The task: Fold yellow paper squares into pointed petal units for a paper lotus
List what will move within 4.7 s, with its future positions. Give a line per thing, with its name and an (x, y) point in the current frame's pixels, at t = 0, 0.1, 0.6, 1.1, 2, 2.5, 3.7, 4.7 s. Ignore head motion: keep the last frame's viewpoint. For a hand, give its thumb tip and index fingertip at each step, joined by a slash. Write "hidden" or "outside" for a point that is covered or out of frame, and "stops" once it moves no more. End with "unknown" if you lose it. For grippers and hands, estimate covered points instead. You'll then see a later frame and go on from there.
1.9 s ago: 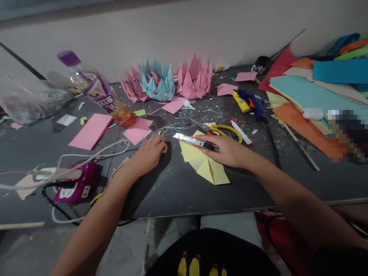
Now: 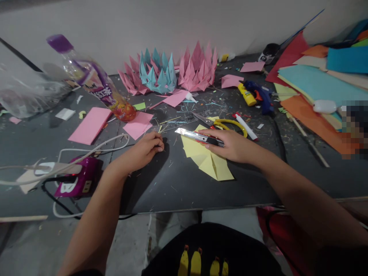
left hand: (160, 146)/(162, 152) (160, 147)/(161, 153) (164, 150)/(169, 145) (164, 151)/(165, 154) (155, 155)/(154, 159) (155, 140)/(157, 137) (153, 132)/(160, 132) (93, 234)/(115, 228)

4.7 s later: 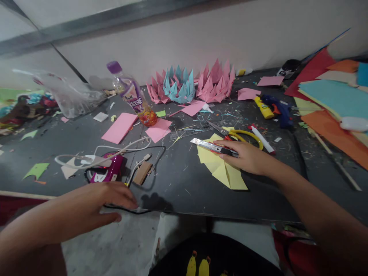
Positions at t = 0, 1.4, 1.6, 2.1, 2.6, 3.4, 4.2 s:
left hand: (121, 218)/(138, 216) (164, 172)/(165, 174) (152, 198)/(155, 201) (163, 182)/(166, 180) (174, 173)/(174, 175) (176, 178)/(176, 179) (136, 173)/(144, 169)

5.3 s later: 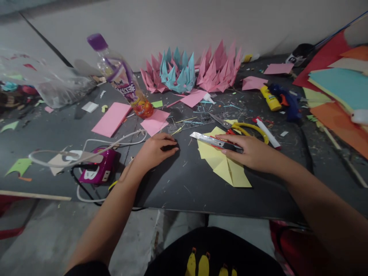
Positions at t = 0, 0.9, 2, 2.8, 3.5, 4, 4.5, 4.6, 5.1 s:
red and black utility knife: (223, 144) (222, 144) (223, 145) (222, 144) (222, 144) (222, 145) (222, 145) (211, 144) (172, 143)
left hand: (176, 148)/(178, 146) (178, 149)/(178, 150) (176, 148)/(175, 149) (159, 130)/(165, 135) (121, 164)/(123, 164) (148, 151)/(135, 143) (200, 150)/(201, 151) (209, 145)/(211, 147) (182, 139)/(177, 137)
right hand: (223, 149)/(213, 137) (223, 149)/(213, 138) (223, 150)/(213, 138) (223, 150)/(213, 138) (223, 150)/(212, 139) (223, 150)/(213, 139) (223, 149)/(213, 129) (218, 156)/(209, 133) (229, 146)/(233, 153)

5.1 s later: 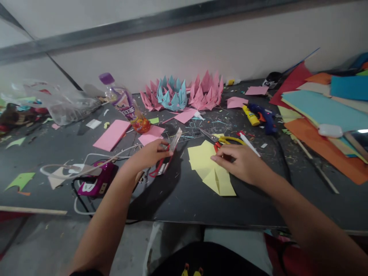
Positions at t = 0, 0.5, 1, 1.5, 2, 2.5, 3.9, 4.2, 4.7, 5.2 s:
red and black utility knife: (166, 156) (162, 148) (156, 155) stops
creased yellow paper square: (219, 179) (219, 180) (216, 183) (208, 181) (204, 175) (204, 175) (203, 174) (203, 174) (204, 173) (201, 166)
left hand: (174, 152)/(170, 150) (176, 149)/(175, 147) (206, 194)/(210, 190) (197, 186)/(199, 186) (194, 180)/(199, 175) (196, 178)/(200, 174) (187, 190)/(194, 181) (199, 166)/(206, 164) (196, 166)/(206, 163) (197, 160)/(202, 157)
right hand: (213, 158)/(218, 164) (214, 176)/(212, 177) (211, 175)/(213, 177) (208, 178)/(203, 178) (206, 173)/(203, 176) (209, 175)/(205, 179) (204, 183)/(200, 169) (204, 191)/(199, 170) (205, 173)/(206, 168) (202, 161)/(206, 162)

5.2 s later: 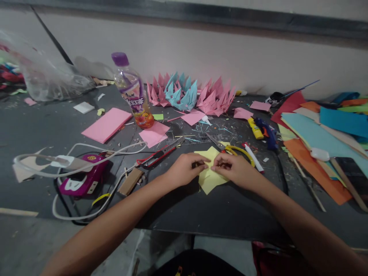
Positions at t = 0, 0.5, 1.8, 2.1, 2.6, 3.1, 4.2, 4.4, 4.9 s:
creased yellow paper square: (210, 174) (215, 168) (214, 170) (214, 170) (214, 171) (214, 171) (214, 171) (214, 172) (213, 168)
left hand: (207, 166)/(211, 164) (206, 166)/(207, 166) (208, 173)/(207, 173) (207, 173)/(206, 173) (207, 172)/(205, 173) (207, 175)/(210, 170) (205, 171)/(210, 163) (211, 171)/(211, 170) (204, 162)/(206, 162)
right hand: (212, 168)/(215, 169) (213, 160)/(216, 161) (219, 171)/(211, 171) (218, 172)/(212, 173) (218, 172)/(211, 174) (216, 174)/(213, 178) (216, 172)/(214, 169) (216, 169)/(214, 173) (221, 161)/(219, 162)

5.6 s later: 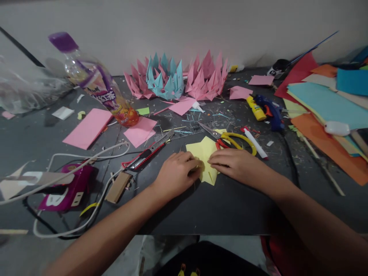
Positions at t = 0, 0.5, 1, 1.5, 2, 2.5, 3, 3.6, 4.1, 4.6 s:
left hand: (198, 169)/(201, 166) (199, 166)/(199, 167) (198, 165)/(201, 162) (199, 166)/(200, 163) (199, 167)/(201, 163) (199, 167)/(203, 162) (208, 175)/(210, 164) (199, 169)/(201, 165) (200, 171)/(200, 168) (200, 172)/(199, 172)
right hand: (213, 164)/(208, 169) (210, 169)/(208, 175) (211, 170)/(207, 175) (210, 170)/(206, 176) (207, 169)/(204, 173) (209, 166)/(206, 170) (213, 162)/(211, 167) (211, 171)/(209, 177) (212, 171)/(205, 169) (211, 170)/(206, 174)

